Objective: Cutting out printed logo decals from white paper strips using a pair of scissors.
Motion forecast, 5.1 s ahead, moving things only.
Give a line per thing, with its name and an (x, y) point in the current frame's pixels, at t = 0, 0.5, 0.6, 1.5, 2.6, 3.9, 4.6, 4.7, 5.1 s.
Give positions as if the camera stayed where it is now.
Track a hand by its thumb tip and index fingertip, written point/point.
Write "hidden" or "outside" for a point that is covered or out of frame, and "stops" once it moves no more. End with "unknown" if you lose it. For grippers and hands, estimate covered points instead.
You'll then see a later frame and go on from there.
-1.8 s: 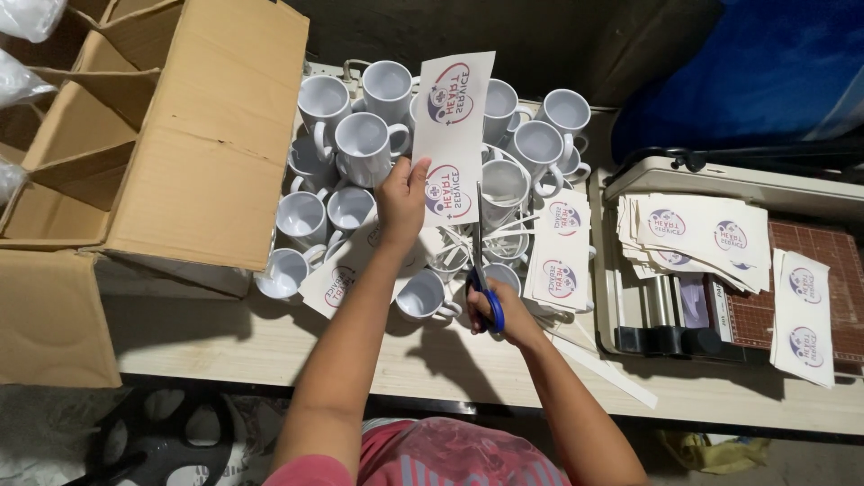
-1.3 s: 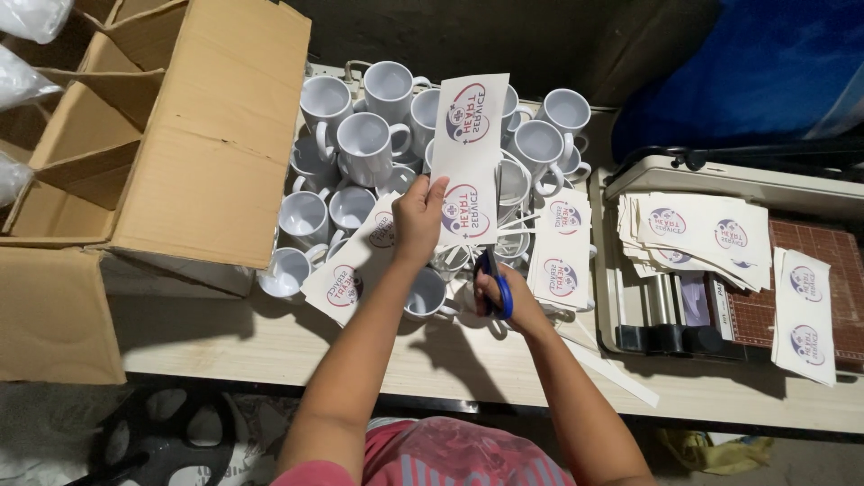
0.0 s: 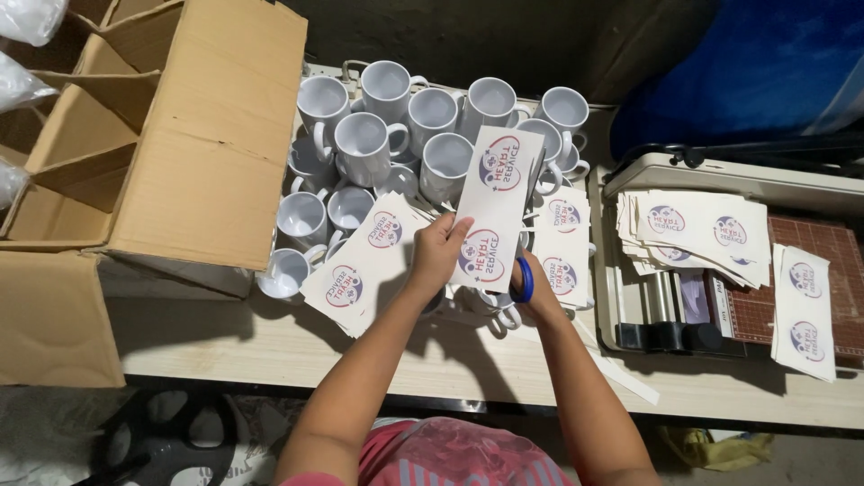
blue-handled scissors: (522, 259) (524, 248) (523, 248) (644, 251) (614, 240) (425, 228) (450, 226) (448, 226) (442, 226)
white paper strip with two logos: (494, 209) (493, 225) (492, 225) (612, 234) (582, 238) (560, 246) stops
left hand: (471, 221)/(465, 237) (472, 237)/(469, 250) (470, 237)/(465, 252) (569, 252)/(566, 245) (523, 240)/(521, 237) (387, 244)/(359, 226) (361, 234)/(360, 232) (361, 233)/(360, 230) (359, 234)/(359, 216)
right hand: (500, 252)/(487, 251) (499, 254)/(489, 248) (496, 257)/(490, 247) (614, 255)/(621, 257) (584, 251)/(601, 256) (418, 250)/(418, 244) (427, 240)/(435, 234) (425, 242)/(433, 236) (421, 245)/(430, 238)

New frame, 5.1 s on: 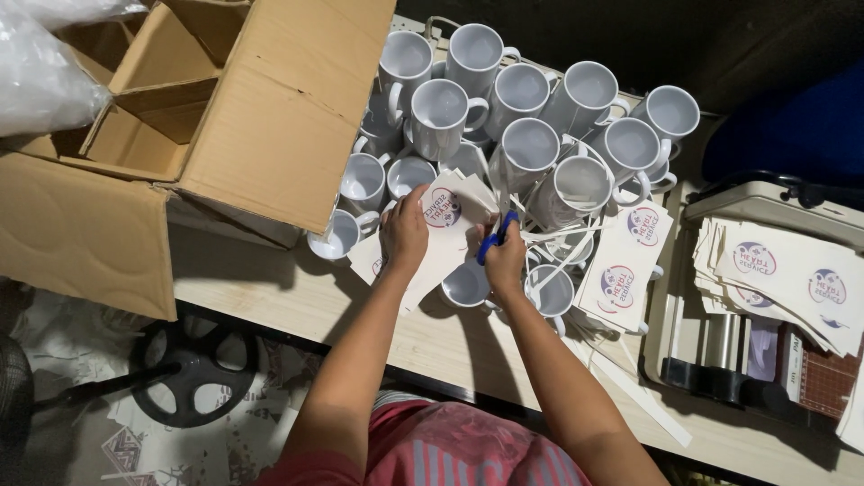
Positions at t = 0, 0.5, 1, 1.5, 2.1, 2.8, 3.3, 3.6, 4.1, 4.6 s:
blue-handled scissors: (506, 212) (513, 209) (555, 212) (615, 210) (543, 257) (553, 247) (556, 247) (546, 250) (559, 242) (530, 280)
white paper strip with two logos: (421, 236) (428, 233) (473, 207) (491, 181) (463, 150) (480, 163) (486, 178) (482, 174) (519, 147) (511, 120)
left hand: (421, 203)/(424, 185) (433, 206)/(434, 201) (478, 206)/(480, 192) (513, 205)/(521, 209) (492, 169)/(505, 185) (501, 182)/(505, 224) (505, 200)/(503, 244) (494, 199)/(491, 235) (502, 178)/(493, 183) (486, 141)/(472, 160)
right hand: (479, 227)/(490, 221) (483, 223)/(490, 223) (525, 214)/(532, 218) (573, 217)/(582, 218) (545, 288)/(518, 279) (546, 272)/(530, 280) (548, 267)/(532, 279) (542, 268)/(525, 282) (528, 255)/(529, 257) (530, 317)/(508, 301)

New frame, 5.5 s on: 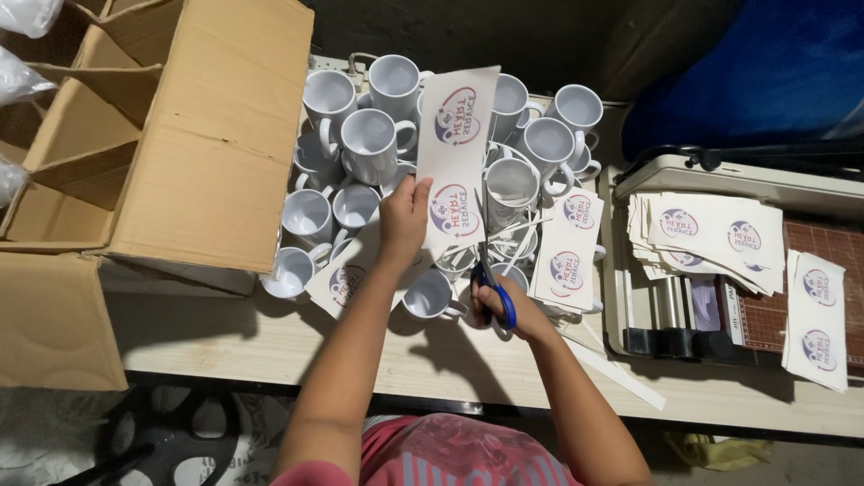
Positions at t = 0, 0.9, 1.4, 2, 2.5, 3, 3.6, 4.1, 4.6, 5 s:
blue-handled scissors: (486, 267) (493, 264) (506, 265) (511, 257) (515, 247) (504, 225) (538, 209) (489, 271) (487, 261) (487, 260)
white paper strip with two logos: (454, 161) (467, 171) (474, 184) (482, 196) (484, 212) (459, 229) (431, 213) (405, 188) (409, 192) (418, 199)
left hand: (428, 179)/(420, 198) (442, 190)/(436, 209) (451, 203)/(450, 214) (457, 214)/(454, 228) (460, 225)/(456, 237) (432, 234)/(442, 237) (465, 254)/(467, 251) (431, 189)/(439, 193) (433, 189)/(445, 202) (436, 197)/(445, 208)
right hand: (478, 289)/(477, 297) (475, 267)/(480, 282) (480, 258)/(481, 271) (491, 250)/(481, 253) (494, 242)/(484, 246) (498, 237)/(486, 252) (501, 223)/(503, 221) (492, 303)/(472, 291) (479, 284)/(478, 293) (484, 284)/(474, 291)

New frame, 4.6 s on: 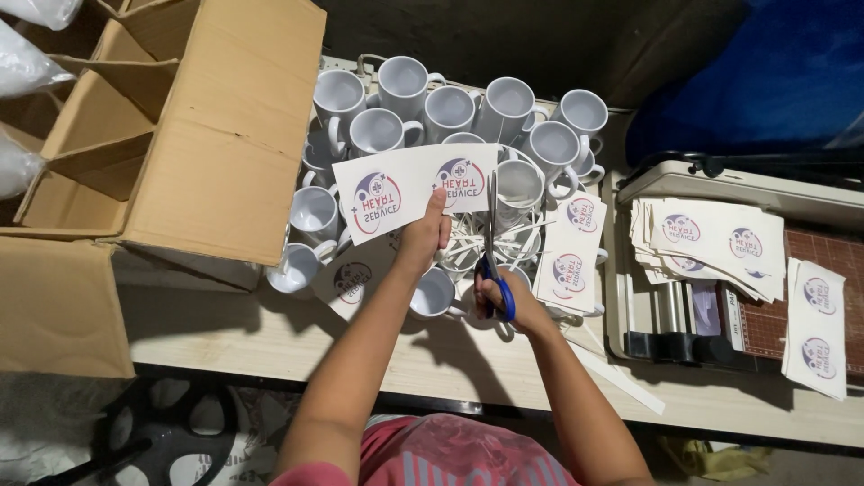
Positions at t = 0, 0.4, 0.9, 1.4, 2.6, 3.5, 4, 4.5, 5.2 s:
blue-handled scissors: (491, 261) (491, 259) (492, 254) (514, 239) (480, 278) (499, 275) (504, 272) (511, 268) (507, 252)
white paper strip with two logos: (416, 190) (424, 197) (430, 201) (452, 188) (445, 164) (471, 198) (473, 206) (481, 216) (469, 223)
left hand: (440, 188)/(451, 200) (442, 196)/(451, 207) (450, 210)/(454, 227) (453, 219)/(452, 218) (428, 178)/(419, 195) (455, 209)/(444, 225) (458, 217)/(456, 226) (466, 227)/(470, 232) (460, 233)/(465, 240)
right hand: (483, 283)/(481, 292) (488, 283)/(477, 290) (482, 270)/(481, 288) (484, 261)/(484, 268) (474, 299)/(477, 311) (480, 274)/(483, 290) (492, 273)/(480, 284) (491, 262)/(481, 257) (501, 250)/(478, 265)

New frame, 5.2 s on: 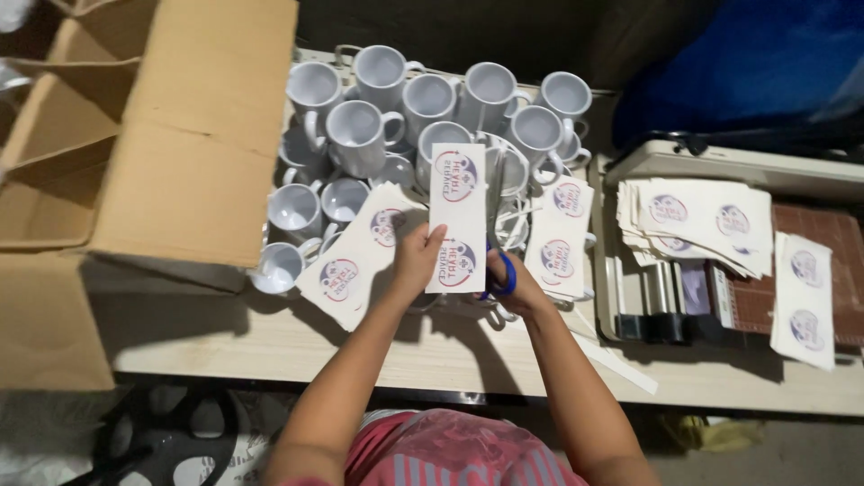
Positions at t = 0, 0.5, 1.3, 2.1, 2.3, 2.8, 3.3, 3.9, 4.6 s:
blue-handled scissors: (494, 247) (634, 236) (620, 228) (449, 206) (440, 206) (492, 203) (543, 218) (500, 253) (504, 242)
white paper strip with two logos: (456, 219) (585, 228) (574, 238) stops
white paper strip with two logos: (360, 255) (360, 255) (360, 255) (360, 255) (378, 255) (409, 226) (415, 185) (423, 179) (442, 190)
left hand: (446, 230)/(452, 236) (564, 248)/(561, 218) (524, 250)/(526, 238) (418, 242)/(407, 232) (417, 243)/(408, 234) (467, 266)/(454, 256) (430, 195)/(442, 194) (436, 189)/(446, 191) (449, 201)/(459, 209)
right hand: (488, 245)/(467, 262) (600, 239)/(608, 241) (599, 236)/(611, 241) (434, 220)/(446, 218) (417, 223)/(435, 223) (463, 204)/(468, 208) (518, 229)/(525, 234) (503, 282)/(483, 279) (504, 263)/(493, 277)

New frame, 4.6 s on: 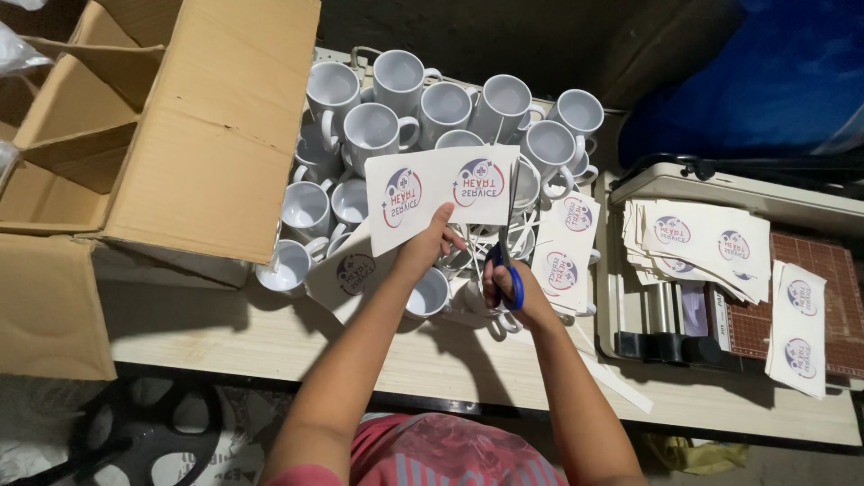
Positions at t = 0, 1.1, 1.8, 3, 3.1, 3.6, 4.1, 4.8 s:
blue-handled scissors: (504, 248) (520, 232) (480, 270) (491, 269) (501, 266) (510, 262) (519, 256) (511, 257)
white paper strip with two logos: (440, 193) (461, 191) (438, 138) (472, 171) (474, 176) (482, 194) (489, 207) (480, 223)
left hand: (451, 204)/(460, 213) (441, 207)/(438, 212) (412, 155)/(410, 162) (441, 185)/(440, 189) (446, 190)/(445, 192) (453, 205)/(451, 207) (461, 212)/(459, 217) (456, 229)/(449, 236)
right hand: (503, 269)/(490, 282) (487, 253)/(493, 253) (486, 303)/(465, 297) (476, 269)/(480, 285) (481, 266)/(482, 283) (488, 259)/(483, 270) (499, 249)/(486, 248) (488, 255)/(479, 251)

